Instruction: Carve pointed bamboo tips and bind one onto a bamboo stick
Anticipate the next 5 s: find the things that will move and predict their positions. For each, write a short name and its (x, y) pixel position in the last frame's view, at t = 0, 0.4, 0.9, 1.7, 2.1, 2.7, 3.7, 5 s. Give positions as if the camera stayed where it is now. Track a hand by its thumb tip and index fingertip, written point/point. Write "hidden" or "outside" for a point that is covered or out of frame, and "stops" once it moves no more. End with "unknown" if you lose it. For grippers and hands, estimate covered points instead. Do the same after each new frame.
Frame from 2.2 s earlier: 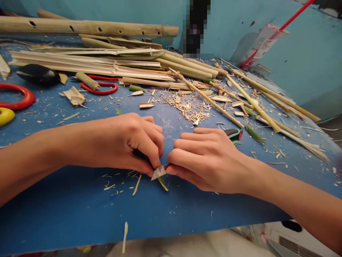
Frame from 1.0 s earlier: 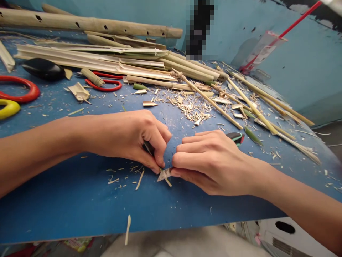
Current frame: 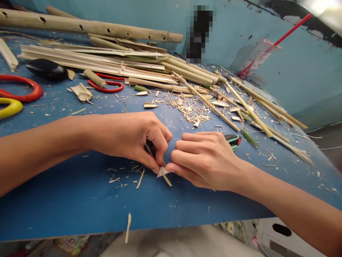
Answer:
green and black utility knife: (200, 157) (199, 156) (204, 162) (197, 158) (200, 160) (205, 166) (203, 166) (200, 162)
right hand: (163, 168)/(182, 167) (163, 169)/(182, 170) (170, 176)/(187, 175) (161, 171)/(176, 168) (164, 176)/(180, 176) (171, 185)/(192, 182) (166, 191)/(186, 187) (163, 183)/(182, 180)

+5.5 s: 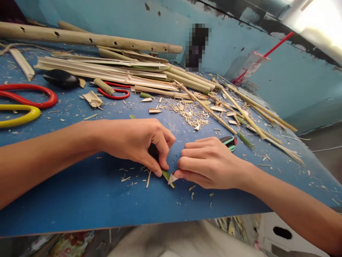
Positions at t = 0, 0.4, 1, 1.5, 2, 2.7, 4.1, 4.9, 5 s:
green and black utility knife: (203, 161) (200, 160) (205, 166) (208, 163) (207, 161) (202, 161) (206, 165) (210, 173) (210, 169)
left hand: (163, 176)/(165, 178) (165, 175)/(166, 183) (162, 175)/(165, 177) (161, 172)/(165, 176) (165, 171)/(163, 177) (167, 166)/(166, 176) (165, 166)/(164, 175) (161, 168)/(160, 174) (160, 171)/(159, 176)
right hand: (173, 173)/(190, 173) (166, 178)/(181, 175) (175, 185)/(192, 182) (179, 175)/(192, 175) (177, 170)/(191, 173) (171, 170)/(185, 176) (172, 176)/(184, 177) (177, 194)/(191, 190) (176, 184)/(190, 182)

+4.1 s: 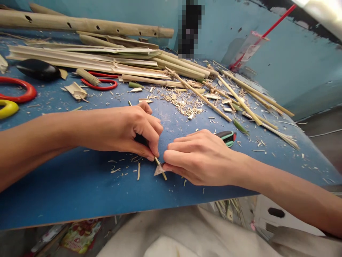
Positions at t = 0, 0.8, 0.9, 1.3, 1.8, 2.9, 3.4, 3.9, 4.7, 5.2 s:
flat bamboo strip with pointed tip: (150, 144) (147, 148) (147, 146) (147, 149) (146, 149) (149, 147) (149, 147) (149, 147) (143, 151) (145, 152)
green and black utility knife: (197, 153) (200, 161) (200, 157) (194, 157) (192, 155) (198, 155) (196, 155) (204, 161) (198, 158) (192, 158)
left hand: (155, 157)/(154, 165) (151, 159)/(151, 165) (150, 162)/(149, 167) (150, 161)/(154, 170) (153, 163)/(153, 172) (153, 159)/(153, 167) (156, 160)/(154, 166) (154, 161)/(151, 166) (145, 162)/(148, 172) (151, 165)/(150, 174)
right hand: (161, 165)/(175, 166) (168, 183)/(183, 179) (166, 173)/(181, 171) (160, 168)/(173, 169) (157, 167)/(173, 169) (164, 168)/(177, 168) (162, 170)/(177, 171) (169, 185)/(186, 183) (172, 167)/(183, 168) (164, 168)/(181, 173)

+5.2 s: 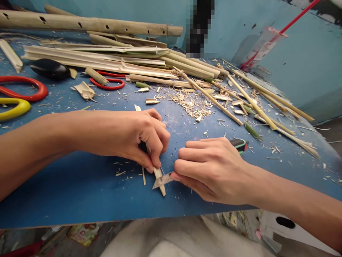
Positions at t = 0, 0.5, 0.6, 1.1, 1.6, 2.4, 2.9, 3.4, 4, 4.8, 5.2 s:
green and black utility knife: (201, 164) (208, 169) (209, 169) (207, 168) (205, 166) (207, 166) (208, 160) (206, 165) (208, 172) (195, 160) (204, 174)
left hand: (157, 169)/(156, 179) (156, 167)/(151, 176) (154, 167)/(150, 177) (154, 170)/(159, 182) (159, 171)/(158, 178) (150, 179)/(154, 183) (157, 171)/(159, 171) (156, 173)/(158, 177) (154, 172)/(150, 177) (155, 166)/(152, 174) (153, 164)/(149, 174)
right hand: (171, 174)/(188, 180) (177, 178)/(196, 184) (176, 178)/(197, 185) (178, 179)/(199, 181) (174, 178)/(190, 182) (177, 181)/(194, 180) (178, 173)/(194, 175) (175, 179)/(195, 184) (178, 193)/(199, 189) (164, 175)/(182, 174) (170, 195)/(192, 189)

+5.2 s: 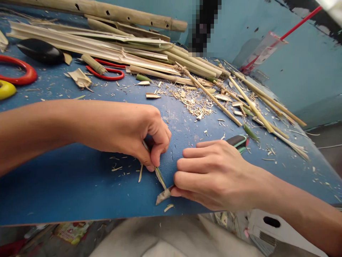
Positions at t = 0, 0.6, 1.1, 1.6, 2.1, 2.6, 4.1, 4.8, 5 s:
flat bamboo strip with pointed tip: (149, 152) (152, 150) (150, 152) (148, 152) (149, 153) (150, 154) (146, 149) (152, 144) (152, 144)
green and black utility knife: (204, 171) (202, 160) (199, 162) (202, 164) (204, 164) (205, 166) (205, 163) (207, 158) (206, 159)
left hand: (151, 160)/(146, 170) (156, 167)/(149, 168) (152, 168)/(148, 170) (154, 168)/(145, 170) (155, 168)/(147, 171) (155, 168)/(148, 173) (152, 167)/(147, 172) (159, 165)/(153, 165) (160, 165)/(152, 165)
right hand: (168, 192)/(190, 187) (171, 174)/(190, 177) (166, 179)/(185, 174) (169, 179)/(189, 180) (164, 182)/(187, 172) (165, 181)/(186, 179) (166, 179)/(192, 175) (170, 173)/(191, 172) (170, 175)/(190, 172)

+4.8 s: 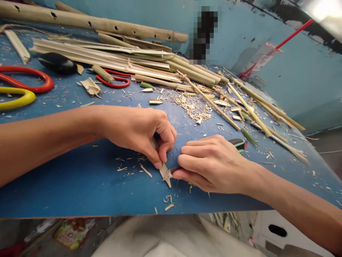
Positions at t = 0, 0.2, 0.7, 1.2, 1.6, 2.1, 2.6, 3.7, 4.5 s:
flat bamboo strip with pointed tip: (155, 146) (155, 147) (151, 149) (152, 151) (152, 151) (151, 143) (148, 123) (145, 66) (172, 129)
green and black utility knife: (206, 160) (205, 161) (210, 168) (200, 160) (203, 164) (233, 146) (229, 132) (234, 132) (246, 127)
left hand: (161, 167)/(156, 166) (162, 166)/(155, 166) (157, 166)/(147, 170) (157, 166)/(150, 171) (158, 166)/(149, 170) (161, 159)/(158, 163) (176, 139)/(171, 143) (177, 63)/(152, 99) (207, 152)/(172, 153)
right hand: (172, 174)/(192, 174) (171, 176)/(190, 174) (176, 188)/(197, 183) (163, 177)/(186, 172) (169, 184)/(189, 179) (204, 147)/(215, 160) (194, 161)/(190, 158) (215, 144)/(221, 133) (213, 147)/(208, 130)

